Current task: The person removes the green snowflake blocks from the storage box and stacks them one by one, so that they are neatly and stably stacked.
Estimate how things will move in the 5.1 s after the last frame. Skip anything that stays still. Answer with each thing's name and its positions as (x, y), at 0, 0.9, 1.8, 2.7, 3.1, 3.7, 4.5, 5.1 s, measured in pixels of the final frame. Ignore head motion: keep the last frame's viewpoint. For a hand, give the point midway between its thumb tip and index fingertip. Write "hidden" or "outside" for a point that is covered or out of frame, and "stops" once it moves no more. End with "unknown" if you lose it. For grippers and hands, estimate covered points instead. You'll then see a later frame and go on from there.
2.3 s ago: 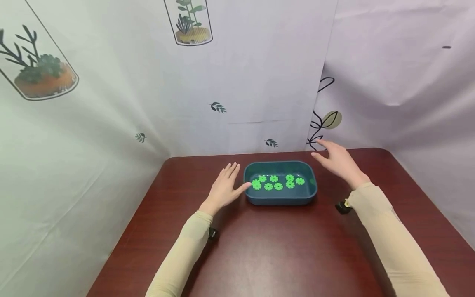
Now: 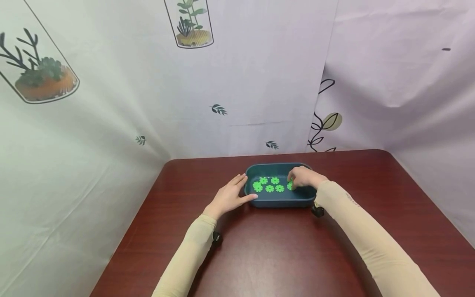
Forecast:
green snowflake block: (290, 186) (288, 187) (286, 186) (284, 186) (286, 181) (300, 159) (316, 165) (320, 176)
right hand: (288, 186) (287, 188) (286, 187) (284, 187) (284, 179) (300, 157) (319, 163) (322, 173)

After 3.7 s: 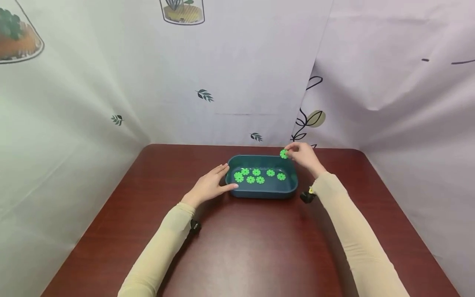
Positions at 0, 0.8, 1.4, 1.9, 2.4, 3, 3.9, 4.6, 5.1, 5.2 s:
green snowflake block: (284, 153) (298, 161) (302, 171) stops
right hand: (284, 152) (301, 159) (303, 168) (304, 172) (304, 173) (305, 173) (291, 155) (273, 159) (269, 167) (268, 169)

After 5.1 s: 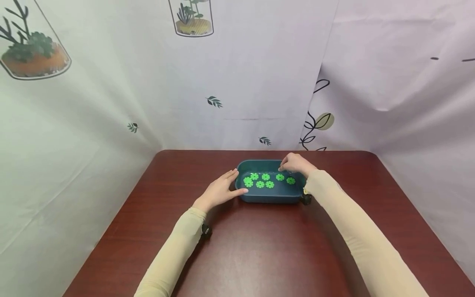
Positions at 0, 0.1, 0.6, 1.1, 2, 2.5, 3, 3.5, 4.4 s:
green snowflake block: (280, 177) (280, 177) (280, 177) (278, 180) (276, 179) (281, 159) (303, 149) (313, 162) (312, 176)
right hand: (278, 170) (278, 171) (277, 175) (279, 182) (276, 180) (280, 159) (304, 147) (314, 160) (313, 175)

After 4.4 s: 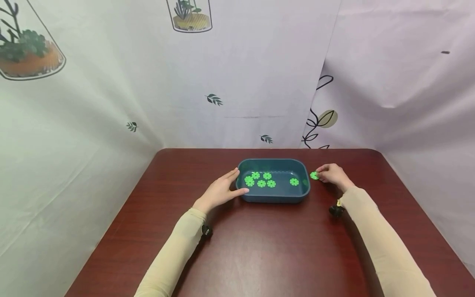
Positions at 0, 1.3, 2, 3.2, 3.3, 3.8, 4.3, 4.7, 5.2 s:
green snowflake block: (295, 181) (295, 181) (295, 181) (295, 181) (295, 181) (295, 181) (291, 183) (289, 185) (285, 185)
right hand: (315, 175) (316, 164) (300, 155) (285, 172) (285, 174) (287, 182) (290, 181) (289, 185) (286, 186)

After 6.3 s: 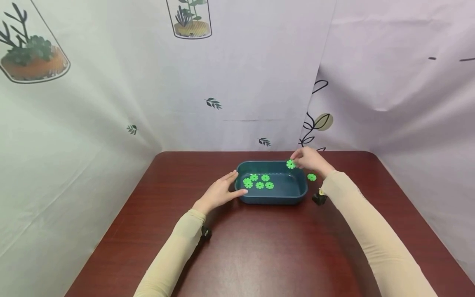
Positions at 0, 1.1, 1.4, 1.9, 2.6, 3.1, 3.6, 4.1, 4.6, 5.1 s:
green snowflake block: (291, 164) (316, 163) (313, 171) (311, 176) stops
right hand: (292, 161) (319, 161) (316, 169) (313, 174) (313, 175) (313, 176) (313, 174) (308, 159) (283, 159) (268, 167)

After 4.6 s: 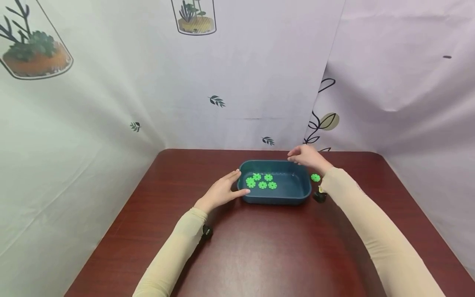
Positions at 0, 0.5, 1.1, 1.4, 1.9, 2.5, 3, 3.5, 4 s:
green snowflake block: (272, 186) (272, 186) (272, 186) (272, 186) (271, 187) (273, 184) (272, 167) (278, 157) (297, 142)
right hand: (287, 159) (272, 167) (268, 180) (266, 186) (268, 189) (270, 184) (268, 166) (275, 154) (298, 139)

